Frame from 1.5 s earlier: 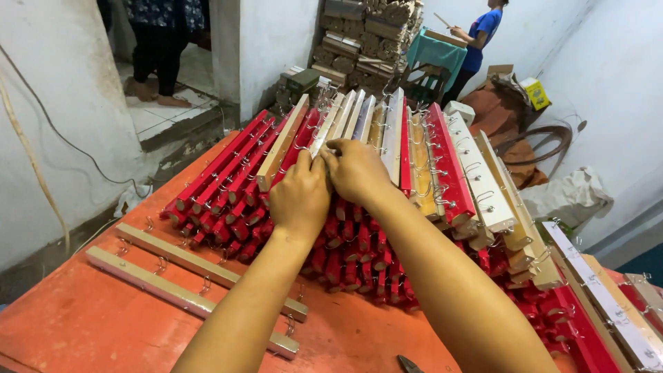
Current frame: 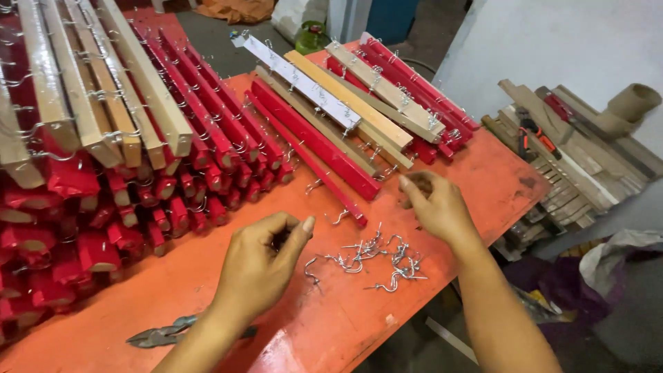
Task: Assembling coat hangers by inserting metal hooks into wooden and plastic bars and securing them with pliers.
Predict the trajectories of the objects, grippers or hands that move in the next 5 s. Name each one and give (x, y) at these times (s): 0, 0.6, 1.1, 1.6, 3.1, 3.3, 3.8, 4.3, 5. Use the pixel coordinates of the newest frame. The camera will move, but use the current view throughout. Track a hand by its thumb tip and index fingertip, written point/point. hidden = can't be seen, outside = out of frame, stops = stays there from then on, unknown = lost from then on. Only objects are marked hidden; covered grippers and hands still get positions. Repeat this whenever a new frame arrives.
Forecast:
red bar with hooks: (304, 156) (304, 156) (304, 156) (310, 168) (333, 134) (325, 166) (287, 211) (233, 260) (158, 310)
tangle of loose metal hooks: (381, 260) (381, 260) (381, 260) (381, 260) (381, 260) (381, 260) (381, 260) (381, 260) (371, 287)
left hand: (311, 223)/(299, 250) (334, 214)/(328, 224) (321, 211)/(317, 210) (328, 213)/(330, 209) (317, 219)/(319, 216) (306, 200)/(312, 196) (288, 223)/(292, 216) (241, 268)/(250, 263) (217, 294)/(226, 290)
right hand: (401, 179)/(401, 186) (367, 154)/(376, 144) (349, 211)/(355, 204) (335, 228)/(342, 215) (366, 208)/(378, 206) (362, 234)/(366, 232) (356, 260)/(355, 258) (370, 257)/(376, 251) (363, 254)/(361, 259)

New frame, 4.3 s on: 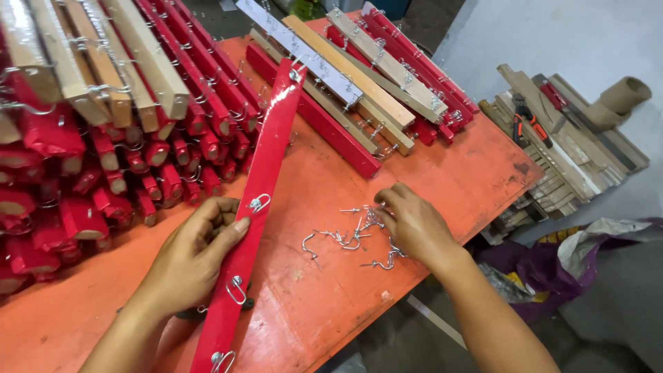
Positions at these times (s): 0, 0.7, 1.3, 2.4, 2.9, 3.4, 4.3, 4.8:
red bar with hooks: (250, 218) (225, 249) (223, 251) (232, 264) (245, 274) (244, 272) (244, 268) (248, 268)
metal hook: hidden (358, 215) hidden (352, 220) (317, 191) (311, 188) (309, 189) (305, 194)
tangle of loose metal hooks: (377, 233) (367, 252) (359, 283) stops
left hand: (243, 223)/(251, 216) (218, 250)/(227, 246) (216, 250)/(223, 248) (226, 267)/(230, 263) (244, 281)/(240, 278) stops
right hand: (375, 211)/(380, 205) (370, 208)/(368, 214) (360, 241)/(357, 228) (358, 221)/(350, 202) (322, 193)/(324, 181) (314, 191)/(318, 183) (314, 194)/(317, 187) (307, 199)/(313, 195)

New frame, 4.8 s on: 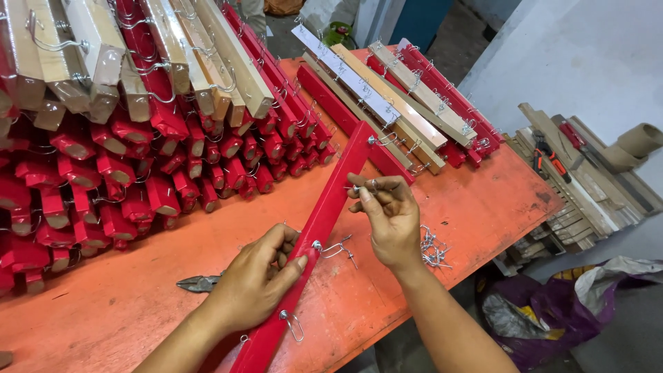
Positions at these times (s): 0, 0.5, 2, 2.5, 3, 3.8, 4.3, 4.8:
red bar with hooks: (307, 250) (301, 245) (308, 256) (310, 252) (310, 257) (316, 261) (320, 251) (318, 269)
metal hook: (363, 189) (362, 197) (355, 211) (366, 207) (367, 205) (362, 204) (346, 188) (330, 207)
left hand: (306, 258)/(300, 258) (298, 261)/(287, 257) (292, 286)/(287, 278) (302, 276)/(299, 266) (304, 278)/(297, 267) (309, 283)/(304, 275) (321, 284)/(310, 272) (304, 187)/(309, 173)
right hand: (364, 193)/(369, 190) (355, 201)/(357, 199) (357, 214)/(367, 218) (392, 189)/(365, 213) (379, 197)/(372, 248) (389, 176)/(339, 176) (332, 204)/(327, 201) (322, 220)/(321, 208)

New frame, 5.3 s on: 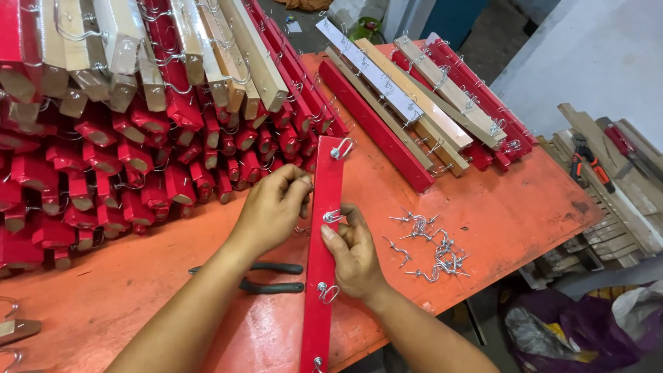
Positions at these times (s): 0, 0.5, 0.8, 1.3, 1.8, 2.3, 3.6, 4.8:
red bar with hooks: (321, 274) (320, 275) (321, 276) (318, 281) (317, 282) (318, 281) (314, 286) (337, 250)
metal hook: (334, 217) (334, 216) (337, 217) (329, 224) (327, 225) (328, 223) (320, 229) (371, 179)
left hand: (308, 180)/(313, 193) (308, 189)/(308, 183) (309, 191)/(314, 181) (297, 194)/(305, 202) (294, 192)/(302, 200) (298, 201)/(305, 189) (288, 198)/(300, 206) (252, 236)/(248, 237)
right hand: (328, 229)/(329, 217) (326, 230)/(329, 219) (329, 230)/(330, 219) (323, 236)/(326, 222) (321, 236)/(324, 222) (322, 235)/(325, 222) (315, 241)/(320, 227) (359, 186)/(356, 187)

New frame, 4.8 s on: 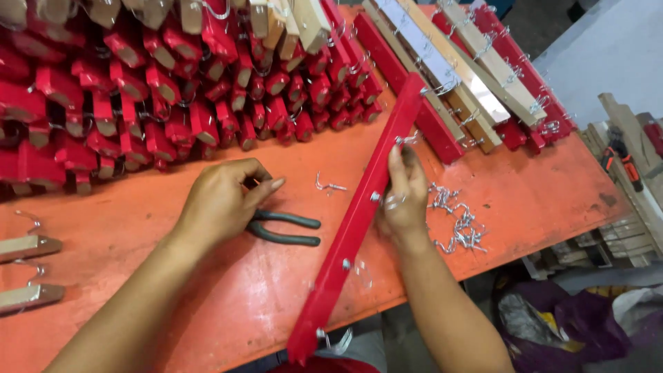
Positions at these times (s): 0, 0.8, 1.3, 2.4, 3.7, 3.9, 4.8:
red bar with hooks: (362, 209) (352, 202) (308, 245) (254, 231) (289, 259) (280, 280) (227, 360)
metal hook: (407, 139) (416, 142) (352, 168) (304, 151) hidden hidden hidden
left hand: (275, 185)/(271, 185) (288, 250)/(274, 267) (296, 244)/(305, 248) (248, 221)/(256, 212) (258, 278)/(269, 282) (239, 303)/(259, 296) (28, 338)/(152, 251)
right hand: (394, 144)/(389, 146) (403, 149)/(397, 150) (341, 185)/(353, 184) (269, 251)/(282, 222) (303, 246)/(279, 224) (279, 287)/(264, 253) outside/(217, 363)

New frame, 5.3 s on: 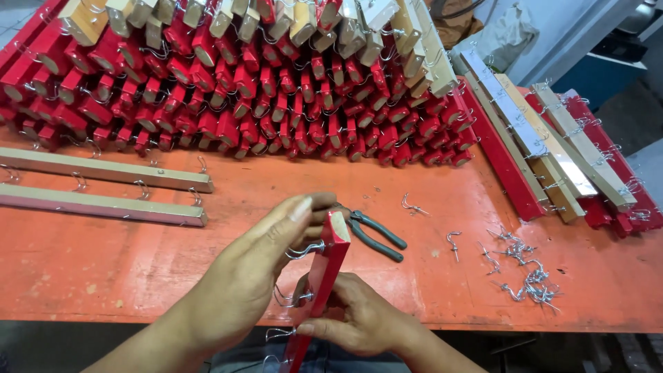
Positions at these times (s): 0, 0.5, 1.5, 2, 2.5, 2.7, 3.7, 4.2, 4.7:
red bar with hooks: (314, 303) (303, 299) (262, 295) (263, 297) (262, 300) (259, 298) (314, 285) (317, 283) (301, 294)
dark-handled pliers: (364, 227) (364, 227) (358, 219) (344, 254) (324, 254) (319, 256) (340, 285) (342, 285) (323, 288)
left hand: (298, 210)/(338, 202) (339, 283)/(341, 218) (285, 271)/(268, 237) (288, 271)/(268, 241) (291, 271)/(266, 242) (286, 272)/(262, 242) (319, 211)/(307, 170) (293, 248)/(298, 252) (307, 311)/(304, 259)
right hand: (301, 328)/(301, 305) (288, 331)/(275, 317) (357, 233)/(366, 226) (357, 280)/(342, 266) (345, 272)/(333, 270) (335, 264)/(354, 283) (309, 316)/(303, 274) (312, 315)/(305, 287) (297, 329)/(292, 283)

